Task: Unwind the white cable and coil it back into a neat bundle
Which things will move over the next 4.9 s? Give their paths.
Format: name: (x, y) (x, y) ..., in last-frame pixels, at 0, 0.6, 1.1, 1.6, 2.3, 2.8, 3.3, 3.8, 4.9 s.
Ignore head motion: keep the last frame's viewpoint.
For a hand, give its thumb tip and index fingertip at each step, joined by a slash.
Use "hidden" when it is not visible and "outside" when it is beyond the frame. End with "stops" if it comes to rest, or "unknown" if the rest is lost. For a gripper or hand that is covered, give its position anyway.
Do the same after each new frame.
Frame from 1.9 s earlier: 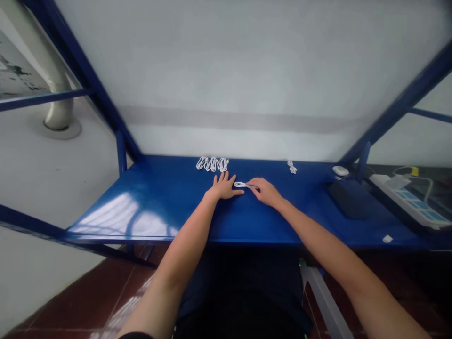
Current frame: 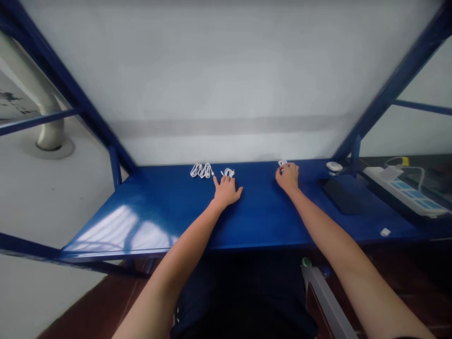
white cable: (227, 174) (242, 187) (242, 188) (245, 189) (245, 192) (229, 202) (211, 206) (210, 199) (215, 204)
left hand: (242, 187)/(236, 181) (240, 195)/(242, 189) (234, 188)/(237, 190) (237, 187)/(234, 196) (216, 196)/(215, 197) (158, 210)/(152, 216) (124, 215)/(113, 221) (118, 216)/(110, 222) (119, 218)/(112, 222)
right hand: (278, 170)/(278, 170) (248, 190)/(245, 190) (250, 189)/(245, 190) (254, 188)/(254, 192) (266, 188)/(267, 190) (280, 188)/(279, 188) (286, 188)/(285, 189) (288, 188)/(288, 188) (290, 189)/(291, 189)

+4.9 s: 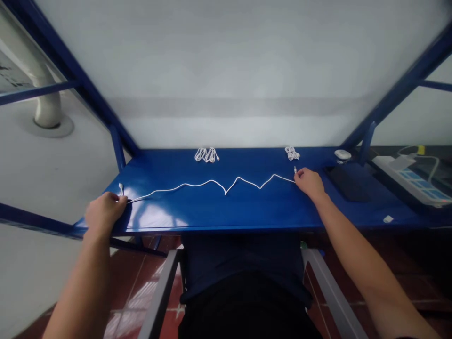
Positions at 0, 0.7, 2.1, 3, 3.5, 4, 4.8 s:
white cable: (220, 187) (222, 185) (211, 179) (215, 181) (227, 187) (226, 186) (224, 194)
left hand: (126, 198)/(120, 201) (148, 184)/(145, 182) (230, 193)/(236, 193) (210, 188)/(207, 183) (227, 206)/(233, 198) (236, 206)/(238, 200) (211, 198)/(205, 189)
right hand: (296, 176)/(296, 176) (282, 177)/(280, 178) (238, 183)/(243, 185) (230, 191)/(230, 181) (238, 184)/(235, 185) (232, 189)/(230, 188) (237, 199)/(230, 198)

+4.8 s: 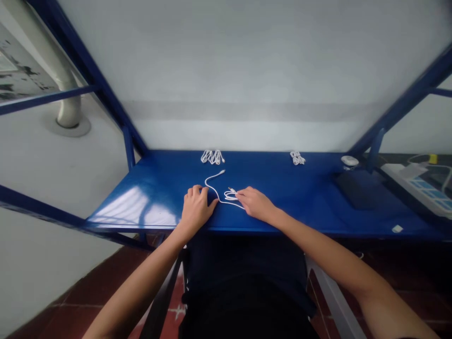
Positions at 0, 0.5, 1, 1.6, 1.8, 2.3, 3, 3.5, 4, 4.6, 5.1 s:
white cable: (228, 196) (232, 197) (239, 197) (243, 190) (245, 190) (235, 191) (236, 192) (238, 188) (254, 171) (248, 177) (258, 177)
left hand: (216, 199)/(210, 191) (228, 199)/(234, 196) (233, 201)/(237, 197) (239, 193)/(240, 188) (239, 193)/(240, 190) (235, 193)/(234, 193) (234, 193)/(233, 191) (235, 184)/(237, 188) (250, 162)/(249, 171) (248, 169)/(248, 178) (255, 170)/(251, 179)
right hand: (241, 201)/(234, 200) (235, 207)/(231, 205) (250, 194)/(238, 195) (250, 198)/(250, 199) (257, 186)/(255, 189) (235, 190)/(233, 192) (238, 198)/(240, 194) (242, 191)/(242, 192) (255, 161)/(251, 170) (249, 168)/(254, 179) (252, 167)/(255, 176)

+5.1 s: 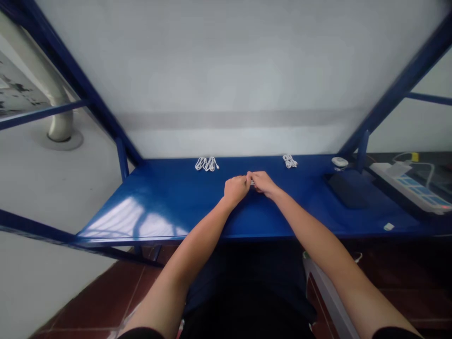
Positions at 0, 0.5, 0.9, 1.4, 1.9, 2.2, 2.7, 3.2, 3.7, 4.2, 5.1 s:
white cable: (252, 182) (248, 176) (250, 177) (252, 179) (256, 184) (252, 183) (248, 181) stops
left hand: (249, 175)/(245, 184) (240, 170)/(242, 183) (242, 171)/(243, 185) (245, 172)/(245, 186) (252, 178)/(249, 181) (251, 177)/(249, 185) (246, 172)/(247, 182) (243, 173)/(245, 182) (238, 172)/(240, 181) (241, 173)/(242, 183) (247, 171)/(244, 184)
right hand: (246, 172)/(249, 181) (302, 179)/(306, 180) (307, 183)/(311, 185) (303, 177)/(303, 177) (263, 173)/(260, 170) (254, 177)/(250, 177) (252, 177)/(245, 172) (250, 180)/(245, 179) (248, 189)/(238, 178) (244, 188)/(241, 181) (248, 180)/(245, 184)

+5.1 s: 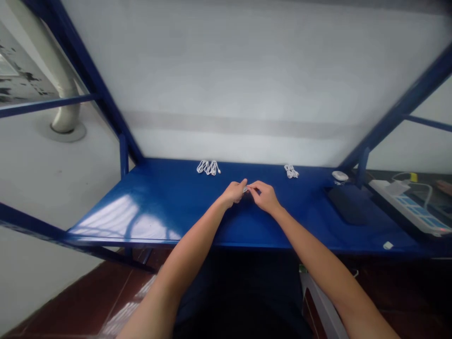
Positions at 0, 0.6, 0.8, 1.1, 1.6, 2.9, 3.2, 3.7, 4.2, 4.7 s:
white cable: (246, 188) (250, 182) (250, 183) (250, 183) (251, 180) (251, 179) (249, 180) (252, 179) (252, 177) (251, 182)
right hand: (250, 187)/(247, 191) (251, 185)/(246, 186) (252, 183)/(250, 186) (254, 183)/(251, 186) (254, 183)/(252, 184) (253, 183)/(256, 179) (252, 186)/(250, 184) (253, 185)/(250, 187) (254, 183)/(254, 186) (251, 186)/(251, 189)

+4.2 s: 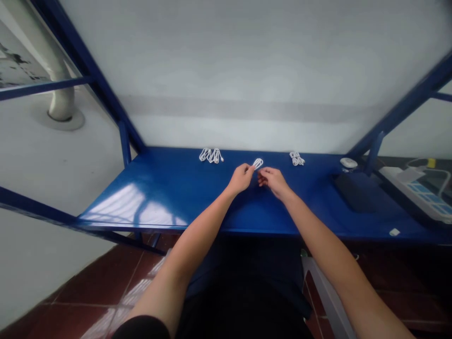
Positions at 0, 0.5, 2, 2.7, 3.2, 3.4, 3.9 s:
white cable: (256, 165) (256, 169) (258, 169) (250, 173) stops
left hand: (254, 166)/(252, 175) (254, 168)/(251, 178) (256, 168)/(252, 177) (247, 174)/(248, 173) (247, 188)/(239, 166) (246, 187)/(234, 166) (246, 189)/(235, 166)
right hand: (258, 171)/(258, 174) (255, 173)/(255, 177) (260, 172)/(262, 161) (258, 174)/(256, 172) (258, 180)/(266, 163) (259, 180)/(265, 168) (259, 180)/(264, 168)

